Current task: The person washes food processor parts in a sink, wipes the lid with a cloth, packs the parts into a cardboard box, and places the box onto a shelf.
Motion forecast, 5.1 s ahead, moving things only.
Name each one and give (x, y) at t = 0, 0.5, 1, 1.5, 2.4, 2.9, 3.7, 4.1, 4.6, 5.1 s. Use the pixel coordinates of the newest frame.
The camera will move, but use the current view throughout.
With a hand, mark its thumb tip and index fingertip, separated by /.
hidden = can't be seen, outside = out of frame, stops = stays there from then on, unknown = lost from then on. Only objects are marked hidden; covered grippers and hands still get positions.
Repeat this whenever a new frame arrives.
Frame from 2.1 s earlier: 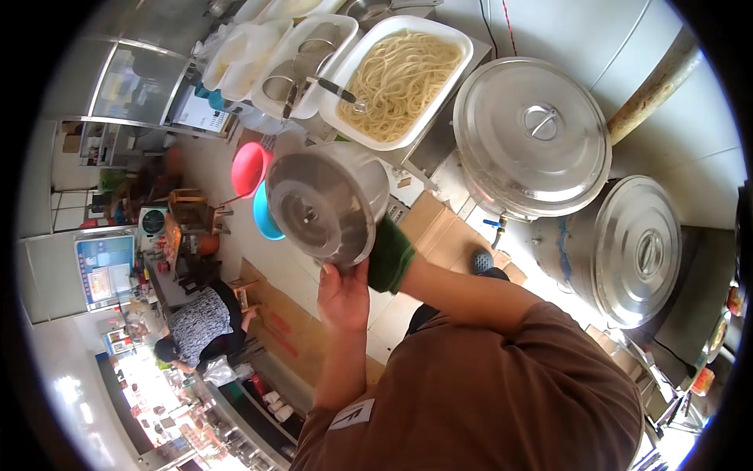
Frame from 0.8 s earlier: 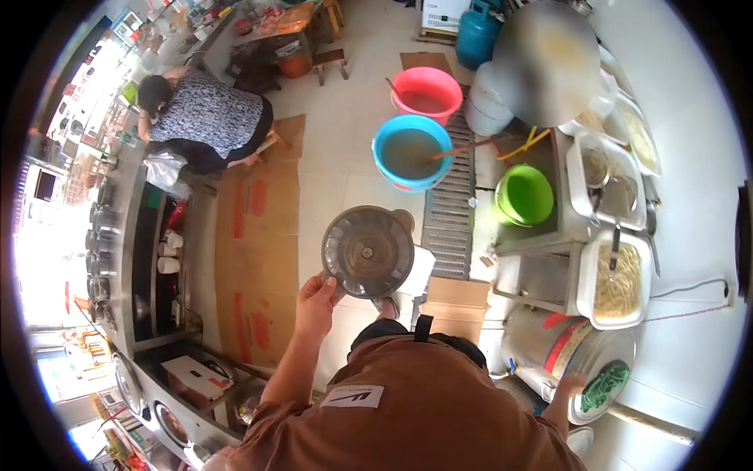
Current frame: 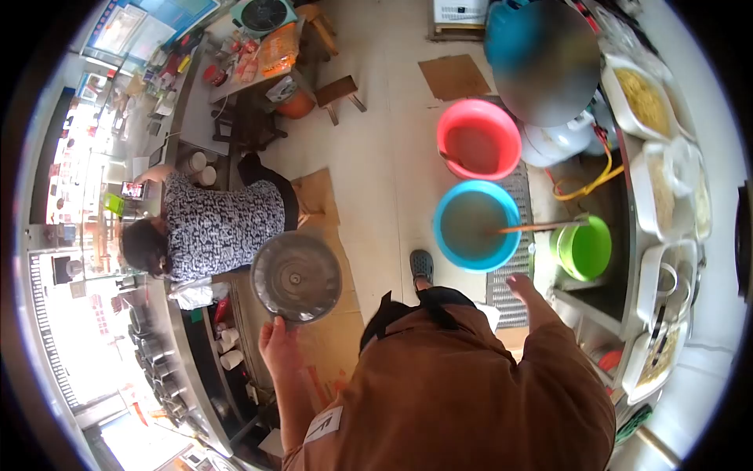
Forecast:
steel food processor bowl with translucent lid: (295, 278) (275, 87) outside outside outside outside outside outside outside outside
left hand: (277, 319)/(277, 326) (254, 111)/(256, 111) outside outside outside outside outside outside outside outside
right hand: (506, 280)/(509, 282) (380, 94)/(382, 94) outside outside outside outside outside outside outside outside

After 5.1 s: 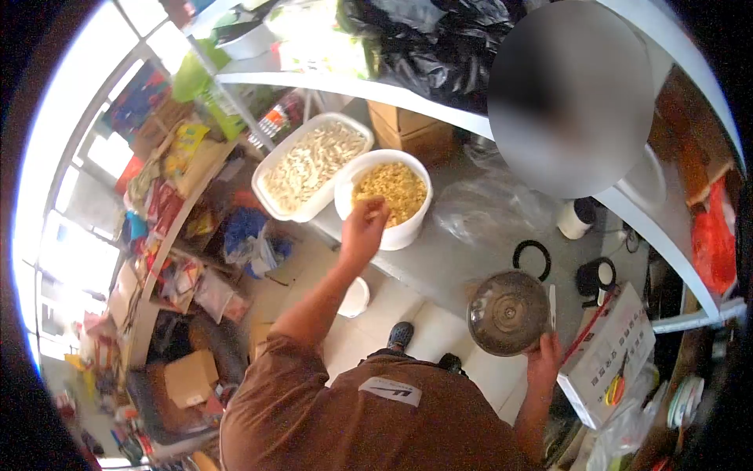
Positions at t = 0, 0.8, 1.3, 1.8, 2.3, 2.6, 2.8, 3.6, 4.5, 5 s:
steel food processor bowl with translucent lid: (508, 312) (522, 336) (534, 335) (564, 366) (602, 350) (582, 334) (575, 337) (581, 345) (585, 264) (538, 265)
brown cardboard appliance box: (412, 132) (440, 149) (491, 174) (498, 245) (506, 264) (512, 265) (522, 263) (524, 276) (491, 252) (480, 259)
left hand: (388, 208)/(382, 202) (407, 114)/(408, 120) (435, 161)/(441, 158) (447, 253)/(450, 250) (455, 291)/(456, 261) (451, 292)/(449, 247) (483, 328)/(498, 323) (519, 340)/(561, 312) (515, 338)/(533, 330) (464, 286)/(448, 243)
right hand: (544, 336)/(540, 330) (542, 375)/(543, 368) (556, 372)/(556, 363) (580, 402)/(581, 393) (615, 397)/(617, 380) (598, 381)/(599, 366) (591, 381)/(593, 369) (594, 385)/(595, 374) (623, 322)/(619, 302) (592, 291)/(587, 287)

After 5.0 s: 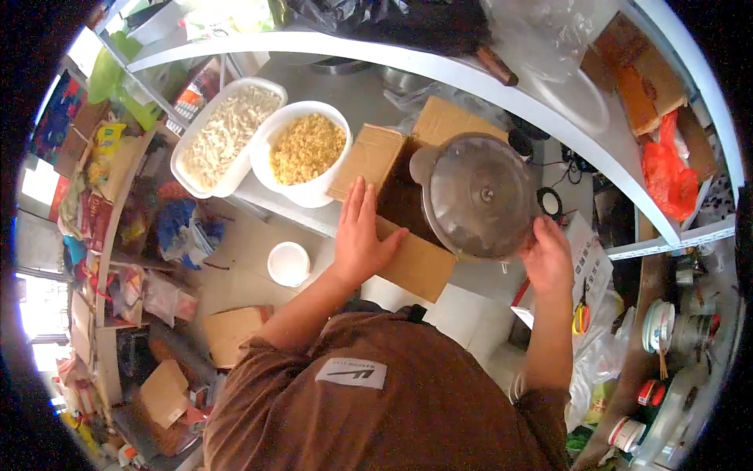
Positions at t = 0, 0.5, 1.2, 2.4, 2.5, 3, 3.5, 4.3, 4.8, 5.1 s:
steel food processor bowl with translucent lid: (478, 195) (449, 184) (431, 199) (425, 205) stops
brown cardboard appliance box: (412, 198) (422, 209) (428, 203) (431, 194) (430, 190) (431, 191) (432, 198) stops
left hand: (398, 229)/(373, 184) (395, 235)/(368, 184) (395, 235)/(382, 190) (396, 235)/(392, 216) (401, 235)/(393, 216) (405, 234)/(399, 217) (400, 239)/(391, 211) (356, 352)/(340, 341) (373, 349)/(360, 341) (372, 353)/(364, 347)
right hand: (543, 217)/(536, 214) (514, 170)/(503, 170) (471, 178)/(473, 183) (559, 226)/(563, 227) (541, 230)/(546, 235) (549, 224)/(549, 231) (576, 163)/(579, 164) (565, 146)/(568, 145) stops

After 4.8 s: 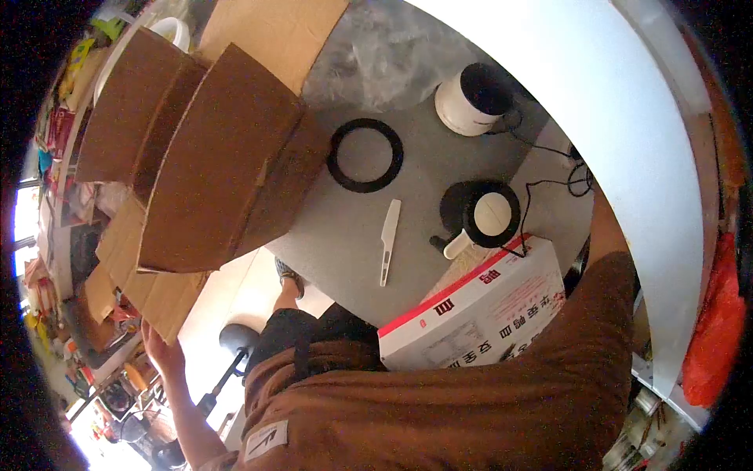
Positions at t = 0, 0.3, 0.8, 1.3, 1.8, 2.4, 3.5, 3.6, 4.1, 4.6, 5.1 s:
brown cardboard appliance box: (218, 167) (218, 167) (218, 167) (218, 167) (218, 167) (218, 167) (165, 164) (162, 167) (143, 169) (124, 169) (100, 175)
black food processor motor unit: (481, 213) (481, 213) (481, 213) (476, 214) (463, 219) hidden (127, 192) (129, 185) (168, 158) (177, 156) (149, 157)
left hand: (167, 323)/(156, 310) (173, 324)/(169, 315) (183, 324)/(177, 316) (186, 308)/(183, 294) (165, 270)/(164, 260) (114, 228)/(112, 216) (136, 255)/(114, 192) (137, 256)/(115, 192) (137, 251)/(116, 189) (138, 246)/(117, 187) (135, 230)/(128, 182)
right hand: (582, 134)/(588, 133) (583, 133)/(589, 131) (582, 133)/(588, 127) (488, 201)/(511, 167) (454, 227)/(505, 174) unknown

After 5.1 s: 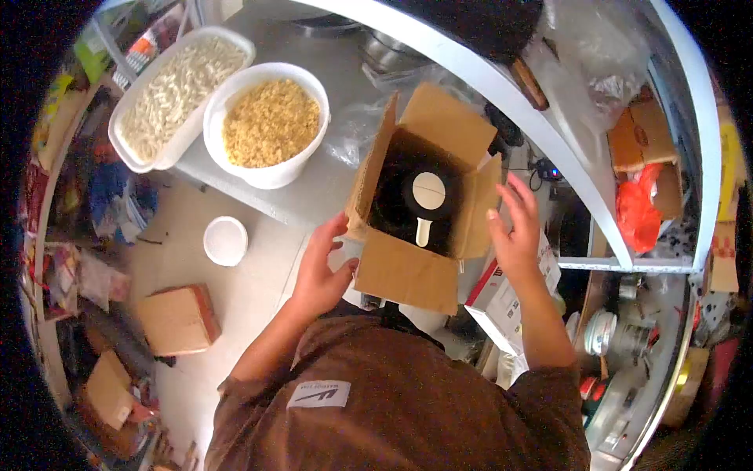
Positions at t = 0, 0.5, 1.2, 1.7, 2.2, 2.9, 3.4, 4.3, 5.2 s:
brown cardboard appliance box: (424, 200) (440, 189) (486, 208) (517, 224) (516, 225) (516, 225) (516, 225) (446, 196) outside
black food processor motor unit: (426, 194) (421, 193) (417, 186) (431, 191) (436, 194) (443, 197) (443, 197) (423, 191) hidden
round white plastic lid: (562, 115) (562, 115) (545, 104) (567, 170) (501, 236) (231, 128) (254, 115) (277, 119) (277, 119)
left hand: (355, 262)/(342, 219) (383, 247)/(378, 208) (384, 235)/(371, 203) (387, 239)/(372, 207) (365, 253)/(335, 205) (193, 181)/(190, 165) (220, 137)/(204, 139) (376, 247)/(371, 215) (360, 410)/(317, 393)
right hand: (488, 214)/(495, 187) (435, 274)/(459, 236) (587, 191)/(603, 179) (606, 270)/(621, 264) (546, 346)/(562, 341) (486, 300)/(494, 284) (500, 302)/(508, 291) (409, 266)/(429, 233) (503, 417)/(581, 358)

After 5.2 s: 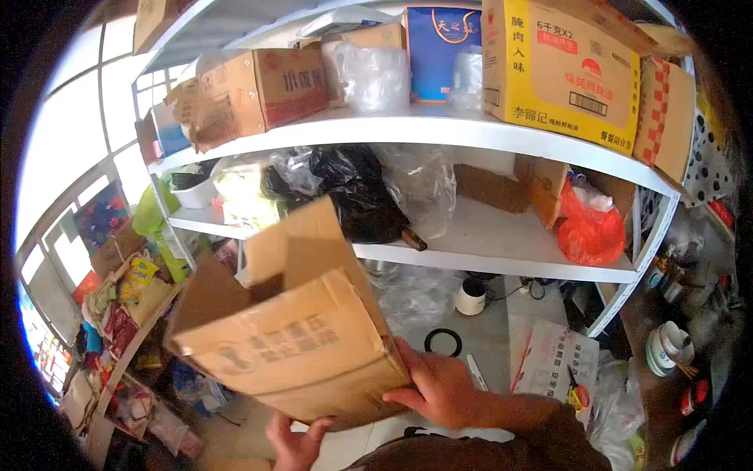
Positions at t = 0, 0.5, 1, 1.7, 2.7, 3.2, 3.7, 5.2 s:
brown cardboard appliance box: (294, 327) (305, 83) (440, 50) (449, 44) (450, 90) hidden hidden hidden
small white plastic spatula: (476, 372) (476, 372) (476, 372) (476, 372) (476, 372) (476, 372) (476, 372) (496, 289)
left hand: (325, 418)/(301, 401) (263, 165)/(234, 148) (408, 56)/(388, 53) (419, 87)/(391, 70) (384, 325)/(383, 312) unknown
right hand: (387, 395)/(400, 334) (411, 101)/(436, 92) (487, 37)/(497, 52) (491, 94)/(508, 67) (485, 140)/(489, 113) unknown

